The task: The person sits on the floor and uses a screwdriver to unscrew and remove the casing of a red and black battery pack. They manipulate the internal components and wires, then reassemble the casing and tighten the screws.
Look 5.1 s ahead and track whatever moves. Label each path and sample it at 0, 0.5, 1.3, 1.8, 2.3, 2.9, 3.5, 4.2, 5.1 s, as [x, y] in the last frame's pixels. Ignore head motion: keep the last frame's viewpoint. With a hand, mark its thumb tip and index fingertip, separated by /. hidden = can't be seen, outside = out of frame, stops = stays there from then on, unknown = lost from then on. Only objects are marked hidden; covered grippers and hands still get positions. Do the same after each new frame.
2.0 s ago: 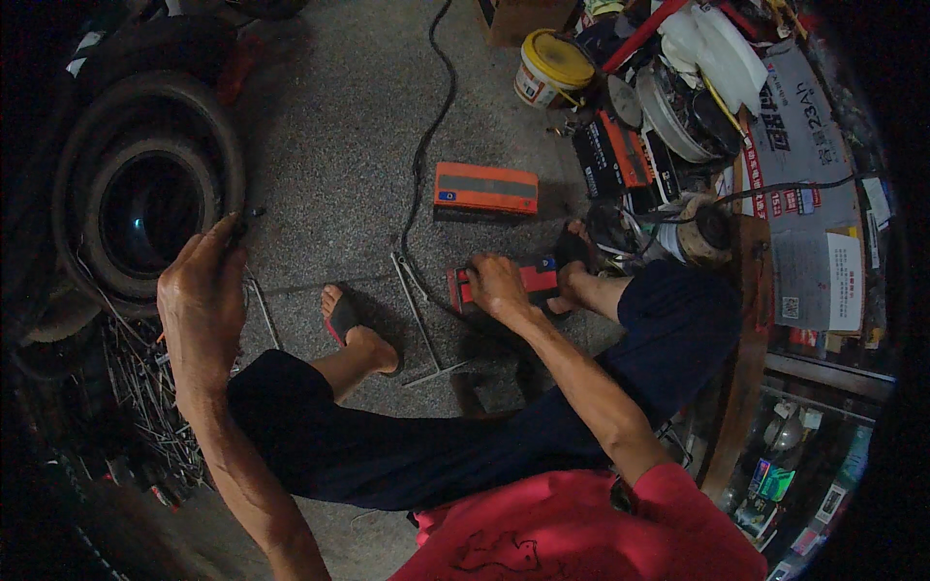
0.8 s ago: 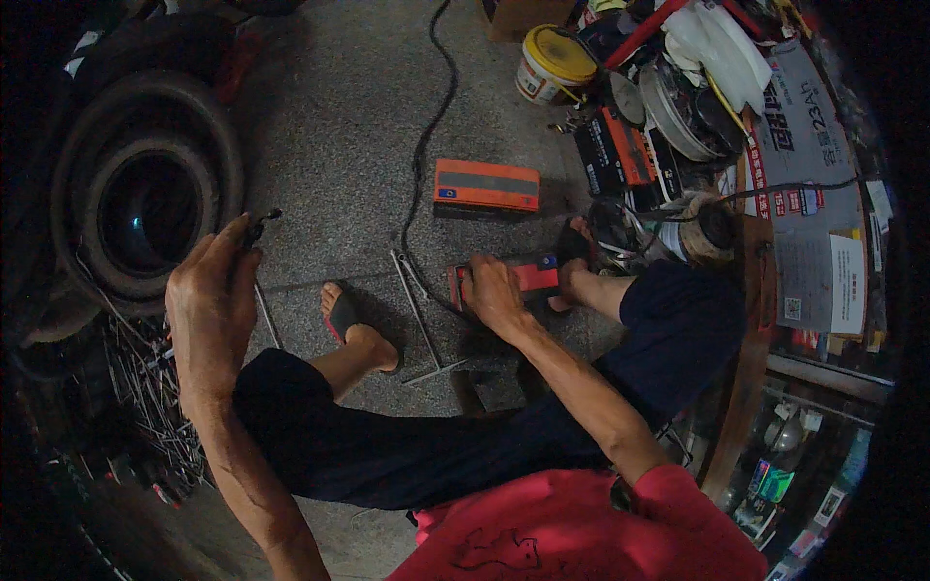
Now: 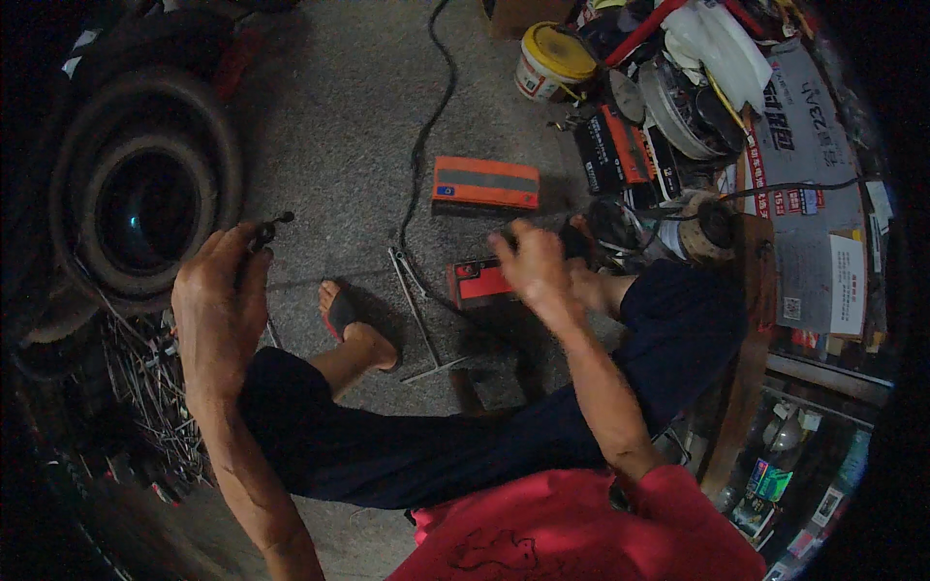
short black connector wires: [266, 231] [432, 288] [446, 281] [449, 280] [452, 280] [456, 277] [459, 278] [441, 289] [440, 287]
left hand: [259, 256]/[249, 229] [457, 282]/[454, 277] [465, 278]/[456, 271] [468, 276]/[458, 274] [468, 276]/[459, 268] [468, 280]/[466, 265] [468, 276]/[465, 268] [470, 281]/[453, 289] [468, 278]/[456, 293]
right hand: [492, 238]/[509, 235] [550, 242]/[552, 239] [537, 263]/[558, 253] [535, 268]/[552, 261] [542, 265]/[559, 263] [525, 273]/[546, 275] [498, 272]/[516, 241] [505, 264]/[522, 236] [505, 265]/[522, 238]

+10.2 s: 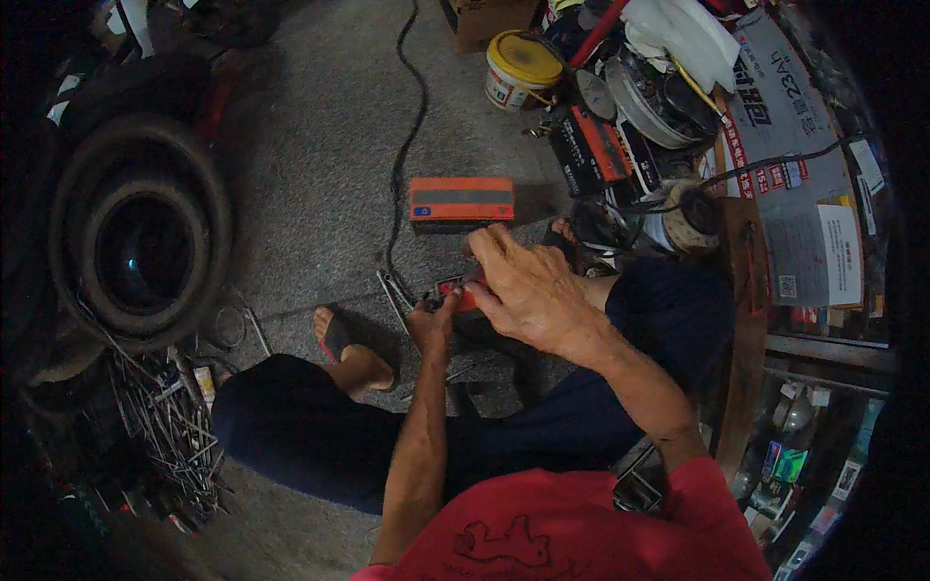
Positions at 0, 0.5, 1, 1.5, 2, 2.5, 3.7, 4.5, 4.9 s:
orange battery with grey stripe: [461, 203] [461, 203] [461, 203] [461, 203] [468, 194] [465, 200] [523, 191] [550, 173] [578, 141]
red-handled screwdriver: hidden hidden [463, 346] [296, 216] [342, 181] [338, 177] [344, 181] [334, 171] [304, 180]
short black connector wires: [432, 301] [429, 302] [392, 269] [301, 184] [305, 155] [312, 163] [306, 147] [286, 145] [262, 154]
left hand: [454, 291]/[441, 306] [448, 294]/[436, 307] [398, 265]/[451, 279] [281, 133]/[295, 151] [346, 138]/[356, 162] [348, 137]/[362, 159] [348, 126]/[358, 143] [339, 114]/[335, 132] [314, 119]/[314, 135]
right hand: [474, 286]/[483, 254] [462, 291]/[460, 257] [476, 329]/[497, 307] [552, 240]/[574, 220] [504, 222]/[499, 212] [507, 225]/[506, 212] [516, 228]/[539, 189] [551, 205]/[568, 173] [627, 211]/[633, 197]

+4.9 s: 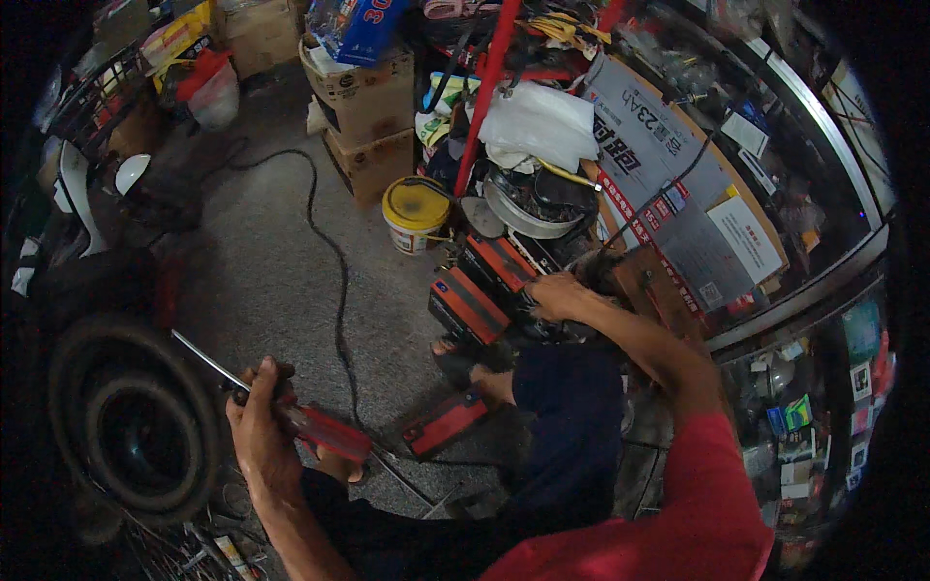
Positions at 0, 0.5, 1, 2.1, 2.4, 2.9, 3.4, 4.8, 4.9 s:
red and black battery: [445, 423] [445, 423] [445, 423] [445, 423] [445, 423] [445, 423] [445, 423] [412, 298] [413, 299]
red-handled screwdriver: [276, 405] [328, 388] [290, 406] [287, 418] [270, 434] [282, 440] [283, 434] [279, 460] [281, 461]
short black connector wires: [241, 392] [289, 368] [252, 393] [247, 403] [241, 422] [246, 434] [245, 428] [246, 451] [248, 453]
left hand: [268, 362]/[271, 370] [323, 340]/[333, 356] [280, 363]/[288, 373] [272, 371]/[280, 381] [246, 394]/[256, 406] [263, 402]/[273, 409] [264, 389]/[275, 400] [270, 420]/[282, 431] [273, 422]/[285, 431]
right hand: [540, 312]/[542, 297] [593, 333]/[590, 320] [592, 334]/[591, 320] [621, 356]/[623, 335] [621, 342]/[630, 323] [611, 353]/[623, 334] [611, 353]/[624, 334] [425, 314]/[429, 267] [422, 316]/[434, 272]

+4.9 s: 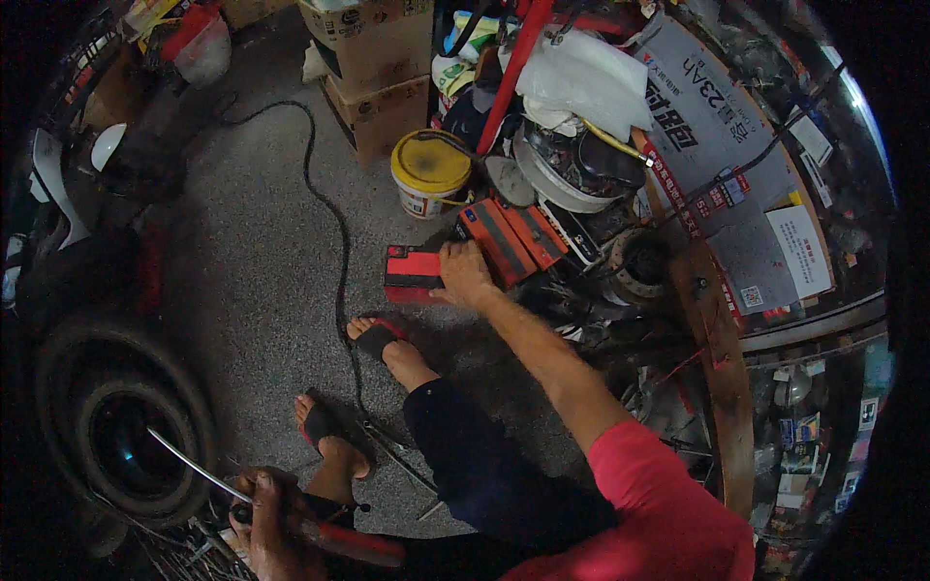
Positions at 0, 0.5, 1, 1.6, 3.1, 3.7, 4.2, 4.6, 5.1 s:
red and black battery: [424, 272] [457, 256] stops
red-handled screwdriver: [282, 517] [272, 531] [256, 547] [312, 487] [308, 529] [381, 510] [389, 477] [525, 519] [567, 517]
short black connector wires: [241, 511] [231, 528] [216, 540] hidden [265, 521] hidden hidden hidden hidden
short red connector wires: [686, 363] [686, 363] [686, 363] [729, 315] [732, 347] [472, 510] [617, 484] [712, 458] [666, 406]
left hand: [265, 475]/[280, 474] [251, 491]/[261, 490] [234, 503]/[247, 508] [286, 443]/[300, 447] [271, 481]/[319, 489] [357, 458]/[387, 456] [373, 440]/[429, 438] [541, 482]/[553, 474] [589, 486]/[593, 493]
right hand: [435, 292]/[450, 242] [545, 305]/[565, 289] [647, 315]/[654, 269] [694, 297]/[713, 280] [721, 313]/[721, 304] [433, 469]/[430, 471] [611, 424]/[573, 467] [696, 387]/[667, 426] [628, 421]/[581, 426]

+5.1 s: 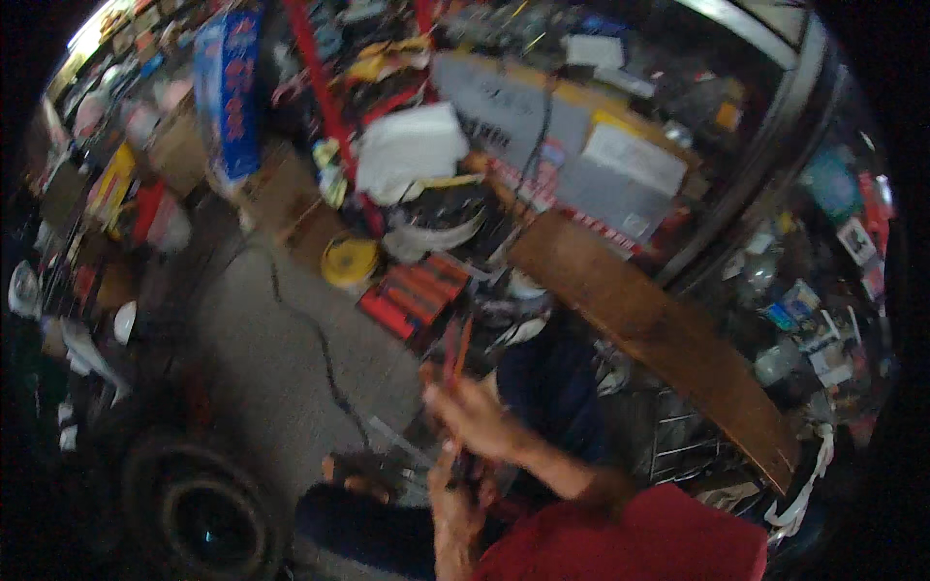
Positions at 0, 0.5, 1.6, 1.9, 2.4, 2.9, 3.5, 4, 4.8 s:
red-handled screwdriver: [443, 472] hidden [323, 527] [322, 520] [329, 530] [307, 530] [297, 491] [282, 541] [283, 527]
short black connector wires: hidden hidden hidden hidden hidden [293, 499] [292, 462] hidden hidden
long black power cable: [333, 385] [333, 385] [333, 385] [333, 385] [333, 385] [333, 385] [314, 422] [305, 431] [264, 458]
left hand: [444, 445]/[470, 453] [443, 372]/[453, 372] [293, 500]/[309, 502] [293, 494]/[308, 492] [293, 502]/[314, 503] [276, 496]/[293, 495] [282, 462]/[296, 463] [273, 520]/[291, 521] [277, 511]/[293, 511]
right hand: [424, 389]/[419, 404] [689, 275]/[690, 260] [450, 409]/[447, 405] [445, 432]/[443, 427] [449, 435]/[448, 428] [452, 424]/[452, 421] [446, 459]/[448, 452] [450, 455]/[456, 450] [408, 475]/[414, 465]

